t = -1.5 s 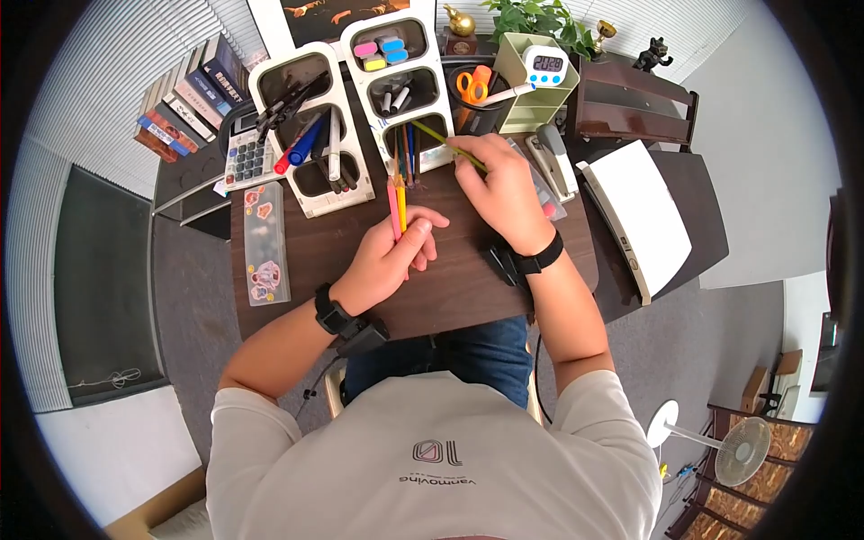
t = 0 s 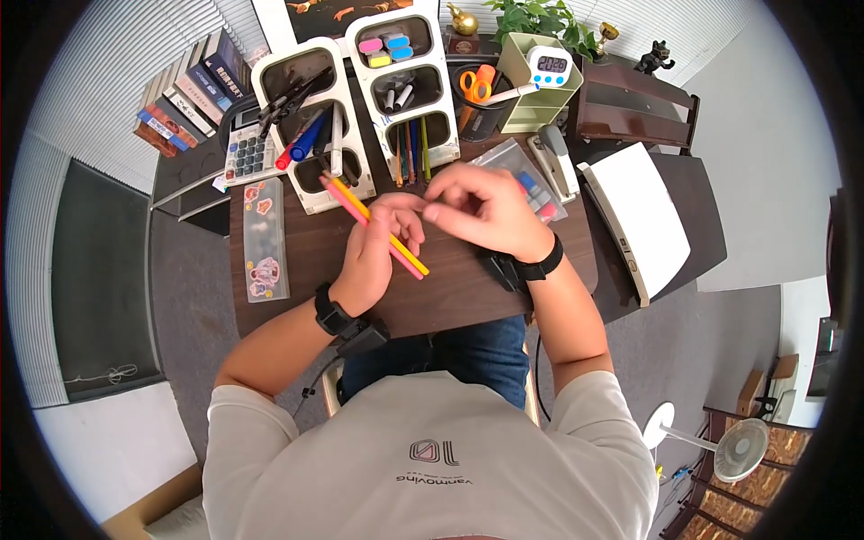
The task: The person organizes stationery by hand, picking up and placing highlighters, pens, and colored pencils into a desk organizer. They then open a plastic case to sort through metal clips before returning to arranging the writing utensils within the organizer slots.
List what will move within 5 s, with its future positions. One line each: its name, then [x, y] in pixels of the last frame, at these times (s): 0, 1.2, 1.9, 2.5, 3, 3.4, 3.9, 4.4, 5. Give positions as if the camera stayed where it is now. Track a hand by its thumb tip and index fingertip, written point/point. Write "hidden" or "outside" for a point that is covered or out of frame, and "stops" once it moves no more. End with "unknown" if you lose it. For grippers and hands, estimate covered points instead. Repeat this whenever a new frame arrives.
olive green pencil: [425, 148] [425, 148] [425, 148] [425, 148] [425, 148] [425, 148] [430, 144] [434, 133] [428, 147]
yellow pencil: [379, 225] [465, 160] [464, 149] [490, 151] [458, 164] [455, 163] [463, 176] [475, 170] [431, 139]
pink pencil: [370, 228] [371, 224] [387, 236] [384, 230] [390, 233] [396, 237] [396, 237] [383, 222] [387, 216]
left hand: [376, 203]/[424, 210] [381, 198]/[419, 194] [421, 220]/[438, 229] [414, 214]/[431, 227] [424, 220]/[438, 232] [430, 227]/[442, 236] [429, 228]/[443, 237] [410, 205]/[427, 213] [410, 198]/[429, 193]
right hand: [434, 215]/[432, 191] [502, 150]/[497, 136] [442, 189]/[433, 172] [512, 138]/[508, 125] [450, 173]/[447, 162] [444, 176]/[442, 163] [434, 184]/[429, 174] [448, 157]/[438, 139] [433, 164]/[438, 129]

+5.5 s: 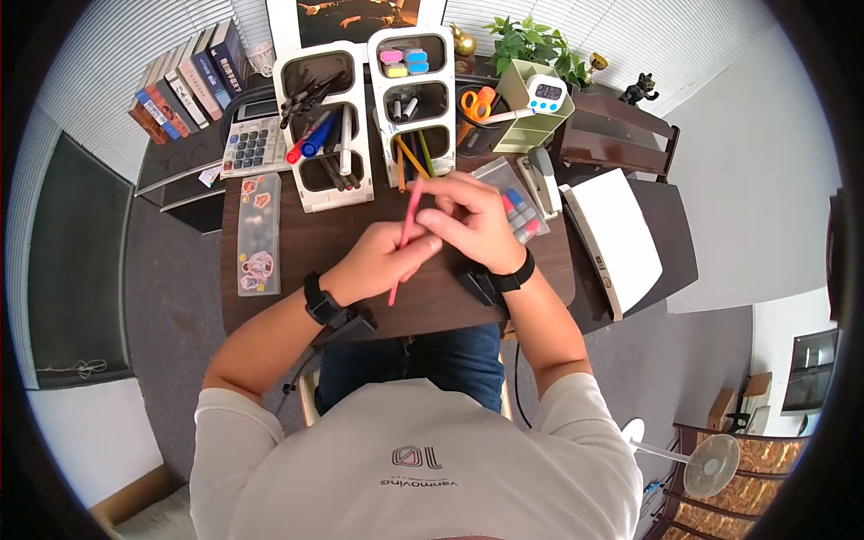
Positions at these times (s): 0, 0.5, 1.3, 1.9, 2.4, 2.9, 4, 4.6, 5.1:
pink pencil: [405, 239] [470, 182] [442, 162] [441, 154] [434, 161] stops
pair of short white markers: [405, 107] [405, 107] [405, 107] [405, 107] [405, 107] [405, 107] [423, 110] [463, 241] [463, 249]
left hand: [429, 238]/[423, 257] [421, 220]/[429, 250] [388, 189]/[403, 167] [389, 190]/[402, 168] [386, 186]/[407, 164] [380, 179]/[406, 178] [422, 220]/[437, 219] [432, 232]/[442, 226] [438, 241]/[445, 244]
right hand: [430, 205]/[422, 187] [490, 158]/[481, 146] [464, 192]/[449, 167] [460, 180]/[451, 144] [443, 168]/[433, 150] [428, 138]/[392, 154] [427, 128]/[425, 109] [479, 252]/[481, 231] [483, 253]/[479, 239]

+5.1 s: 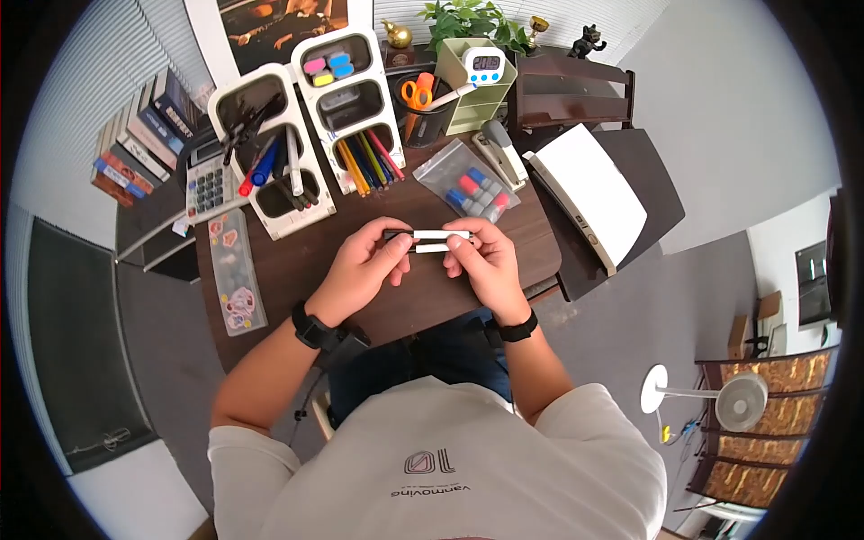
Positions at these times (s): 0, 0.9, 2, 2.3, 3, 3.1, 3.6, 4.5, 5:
pair of short white markers: [435, 240] [421, 243] [336, 116] stops
pink and yellow highlighters: [319, 73] [319, 73] [319, 73] [317, 65] [348, 58] [418, 92] [448, 224] [483, 254] [368, 68]
pair of blue highlighters: [342, 66] [342, 66] [342, 66] [338, 66] [391, 112] [400, 120] [427, 244] [341, 274] [352, 276]
left hand: [405, 238]/[414, 239] [403, 234]/[413, 234] [357, 202]/[405, 217] [360, 203]/[407, 220] [376, 216]/[410, 226] [397, 239]/[418, 229] [425, 246]/[427, 230] [366, 293]/[341, 280] [367, 299]/[345, 282]
right hand: [454, 239]/[447, 226] [457, 242]/[448, 233] [349, 120]/[359, 95] [335, 91]/[298, 73] [409, 83]/[382, 48] [461, 145]/[465, 108] [483, 263]/[492, 238] [521, 261]/[507, 245] [404, 91]/[412, 56]

